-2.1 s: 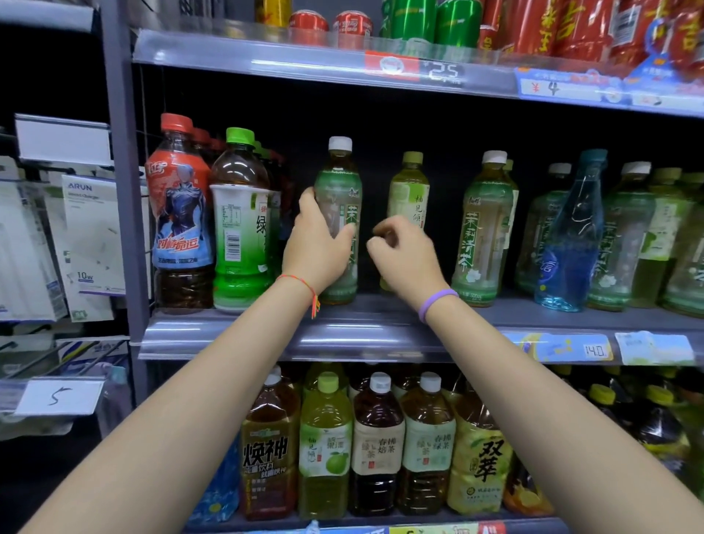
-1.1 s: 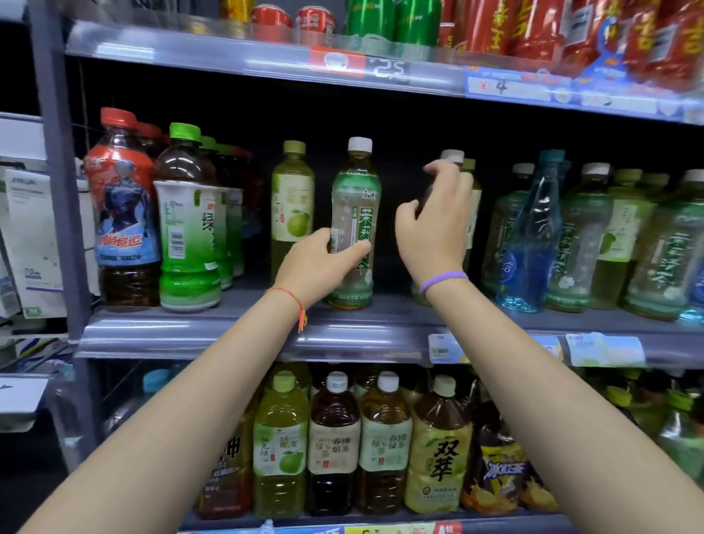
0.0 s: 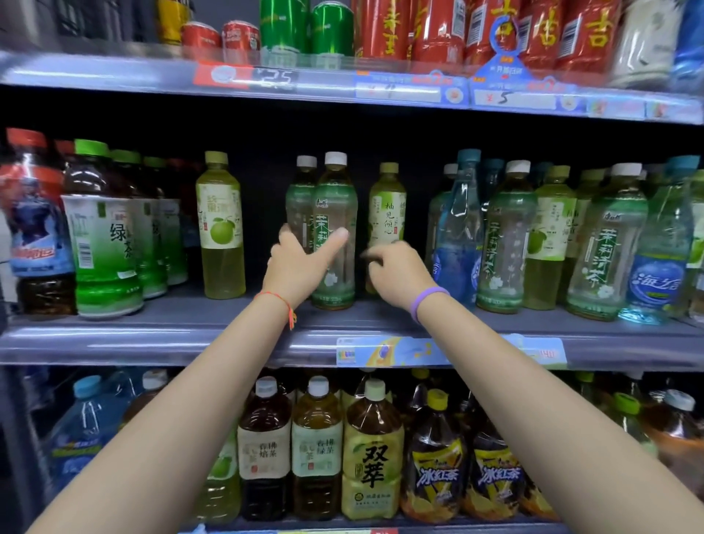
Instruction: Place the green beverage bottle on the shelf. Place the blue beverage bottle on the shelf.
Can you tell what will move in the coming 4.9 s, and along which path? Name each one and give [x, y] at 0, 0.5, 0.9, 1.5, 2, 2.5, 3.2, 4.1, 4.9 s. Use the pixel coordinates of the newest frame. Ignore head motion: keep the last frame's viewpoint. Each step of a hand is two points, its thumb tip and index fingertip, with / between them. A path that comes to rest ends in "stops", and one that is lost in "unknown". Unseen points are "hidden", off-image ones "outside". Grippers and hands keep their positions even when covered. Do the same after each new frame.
white-capped jasmine tea bottle: [442, 224] [442, 224] [442, 224] [442, 224] [442, 224] [442, 224] [451, 225] [367, 228] [367, 228]
light green plum drink bottle: [386, 226] [385, 228] [375, 235] [232, 230] [191, 229] stops
blue drink bottle: [460, 230] [460, 230] [460, 230] [460, 230] [460, 230] [459, 235] [393, 231] [402, 234] [446, 231]
left hand: [342, 233]/[287, 228] [350, 255]/[291, 221] [350, 236]/[327, 234] [220, 223]/[184, 192] [227, 235]/[239, 222] [406, 266]/[411, 252] [426, 266]/[368, 228] [431, 271]/[385, 225] [451, 258]/[427, 240]
right hand: [376, 258]/[370, 256] [360, 248]/[392, 241] [347, 259]/[381, 245] [236, 283]/[245, 283] [274, 242]/[259, 241] [446, 236]/[485, 196] [440, 263]/[444, 257] [456, 220]/[442, 222] [479, 253]/[498, 254]

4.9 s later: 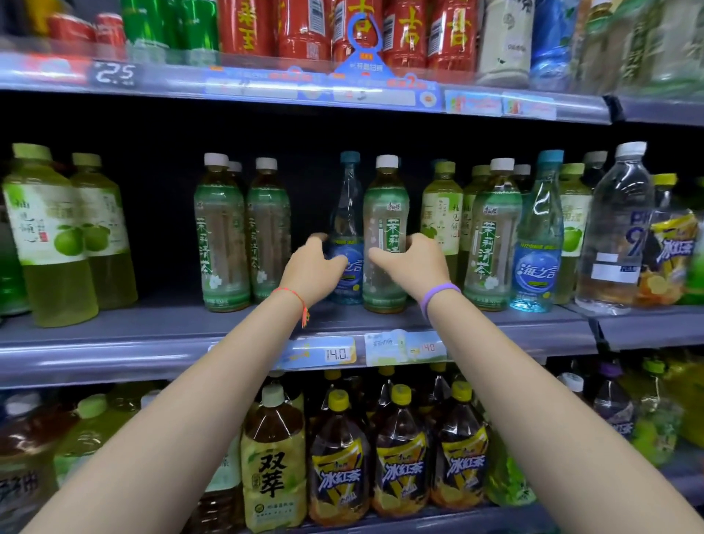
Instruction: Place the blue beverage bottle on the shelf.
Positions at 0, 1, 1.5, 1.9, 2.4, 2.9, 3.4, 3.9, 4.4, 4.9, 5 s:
white-capped jasmine tea bottle: [385, 236] [260, 234] stops
light green plum drink bottle: [442, 226] [442, 226] [442, 226] [442, 226] [437, 229] [393, 233] [225, 192] [132, 234] [119, 235] stops
blue drink bottle: [348, 229] [352, 229] [359, 230] [383, 229] stops
left hand: [344, 255]/[327, 239] [268, 249]/[281, 256] [348, 259]/[331, 219] [380, 259]/[365, 241] [419, 274]/[409, 250] [407, 262]/[386, 241] [214, 254]/[191, 207] [106, 281]/[81, 241] [194, 261]/[198, 283] [474, 261]/[467, 255] [503, 265]/[474, 242]
right hand: [368, 249]/[393, 249] [332, 245]/[373, 235] [341, 260]/[371, 257] [441, 239]/[430, 203] [427, 262]/[415, 234] [395, 247]/[431, 182] [157, 226]/[204, 204] [71, 251]/[132, 246] [225, 236]/[216, 237] [502, 230]/[534, 193] [532, 232]/[566, 197]

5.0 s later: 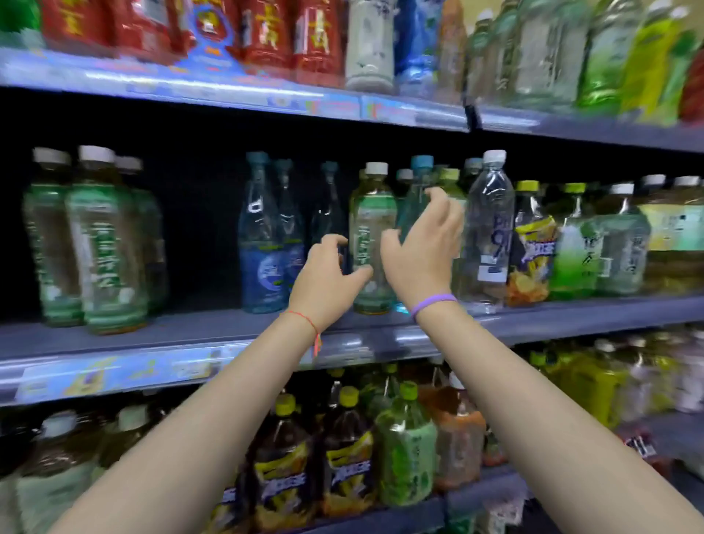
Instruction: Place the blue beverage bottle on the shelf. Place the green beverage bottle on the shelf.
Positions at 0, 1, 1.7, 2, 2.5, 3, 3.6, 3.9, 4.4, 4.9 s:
white-capped jasmine tea bottle: [373, 238] [299, 231] [293, 234] stops
light green plum drink bottle: [366, 227] [366, 227] [366, 233] [372, 233] [407, 238] [394, 241] [394, 240] [393, 241] [379, 241] [362, 241]
light green plum drink bottle: [451, 226] [451, 226] [451, 226] [451, 226] [451, 226] [451, 226] [446, 237] [444, 237] [417, 209] outside
blue drink bottle: [417, 233] [343, 236] [334, 236] stops
left hand: [375, 268]/[352, 246] [319, 261]/[316, 223] [389, 218]/[377, 187] [395, 219]/[385, 189] [437, 236]/[452, 188] [414, 230]/[378, 182] [404, 237]/[400, 190] [408, 246]/[401, 191] [412, 234]/[388, 195] outside
right hand: [398, 235]/[429, 201] [340, 258]/[361, 238] [430, 262]/[412, 237] [427, 262]/[416, 239] [398, 269]/[392, 240] [441, 230]/[427, 203] [430, 189]/[431, 179] [422, 189]/[451, 173] [383, 124]/[391, 148] outside

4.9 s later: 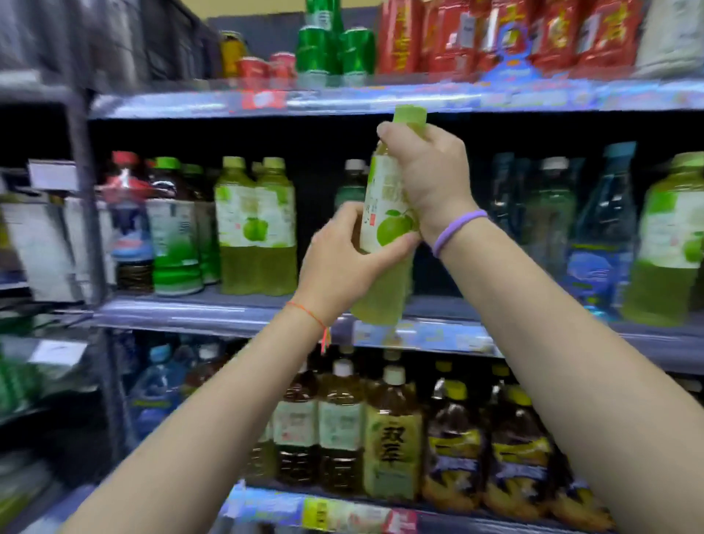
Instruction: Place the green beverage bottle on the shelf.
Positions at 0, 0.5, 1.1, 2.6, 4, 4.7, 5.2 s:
light green plum drink bottle: [670, 240] [670, 240] [670, 240] [494, 218] [292, 228] stops
light green plum drink bottle: [391, 217] [250, 215] [248, 227] stops
left hand: [417, 239]/[385, 224] [266, 242]/[245, 232] [298, 236]/[286, 195] [448, 233]/[458, 249] [433, 237]/[430, 235] [702, 270]/[679, 253] [678, 282]/[649, 260]
right hand: [379, 133]/[385, 149] [231, 148]/[235, 166] [316, 182]/[307, 186] [481, 189]/[467, 208] [481, 193]/[469, 191] outside [684, 181]/[683, 177]

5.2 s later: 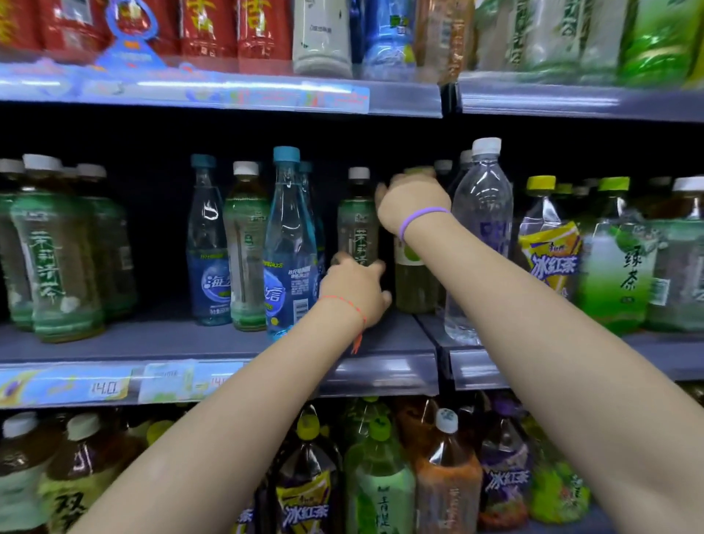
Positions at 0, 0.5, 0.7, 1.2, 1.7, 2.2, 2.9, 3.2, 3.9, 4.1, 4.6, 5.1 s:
white-capped jasmine tea bottle: [357, 229] [357, 229] [357, 229] [357, 229] [357, 229] [357, 229] [357, 229] [357, 229] [349, 239] [351, 240] [387, 251] [335, 250]
light green plum drink bottle: [417, 242] [391, 252] [385, 247] [189, 231] outside outside stops
blue drink bottle: [288, 244] [288, 244] [288, 244] [288, 244] [288, 244] [288, 244] [288, 244] [288, 244] [291, 246] [293, 246] [353, 240] [393, 238]
left hand: [386, 291]/[375, 268] [415, 273]/[377, 237] [420, 265]/[384, 238] [182, 182]/[219, 195] outside outside [31, 280]/[57, 269] [236, 280]/[242, 250] [312, 278]/[260, 232] [314, 277]/[266, 233] [357, 266]/[336, 266] [276, 259]/[254, 226]
right hand: [388, 187]/[401, 183] [358, 206]/[378, 197] [352, 170]/[382, 163] [138, 155]/[166, 217] outside outside [98, 236]/[98, 238] [271, 232]/[309, 212] [323, 253]/[364, 244] [329, 261]/[362, 254] [359, 276]/[390, 264] [304, 275]/[343, 269]

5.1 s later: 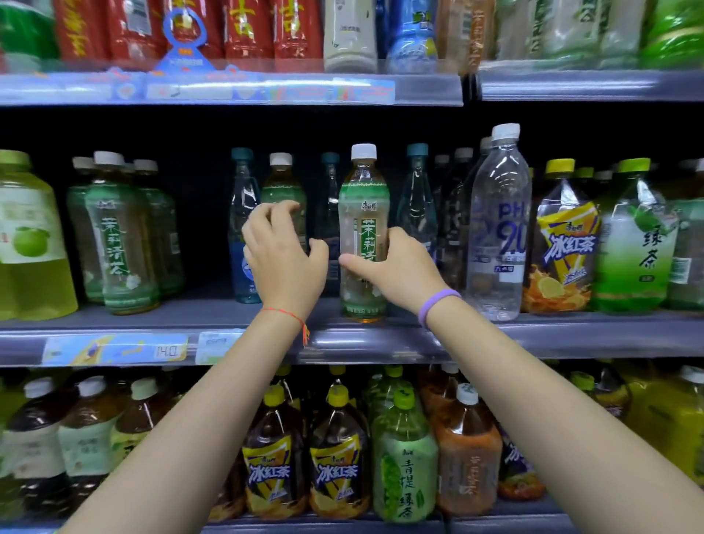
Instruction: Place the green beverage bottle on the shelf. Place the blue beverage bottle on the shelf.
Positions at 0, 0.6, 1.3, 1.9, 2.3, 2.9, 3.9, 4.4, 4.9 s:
white-capped jasmine tea bottle: [284, 229] [295, 227] [151, 234] stops
white-capped jasmine tea bottle: [363, 233] [342, 233] [201, 229] stops
blue drink bottle: [244, 227] [244, 227] [244, 227] [252, 224] [284, 224] [352, 226] [394, 220] stops
blue drink bottle: [329, 220] [329, 220] [329, 220] [329, 220] [329, 220] [329, 220] [329, 220] [299, 223] [307, 225]
left hand: [310, 241]/[290, 212] [310, 246]/[260, 213] [207, 236]/[218, 217] [292, 242]/[236, 218] [310, 247]/[264, 231] [373, 253]/[328, 230] [376, 256]/[381, 246] [306, 248]/[300, 243] [312, 215]/[285, 215]
right hand: [336, 255]/[370, 250] [316, 251]/[351, 249] [225, 276]/[219, 279] [333, 250]/[332, 239] [390, 231]/[432, 197] [383, 242]/[421, 239] [385, 246]/[436, 213] [326, 242]/[351, 223] [316, 237]/[350, 227]

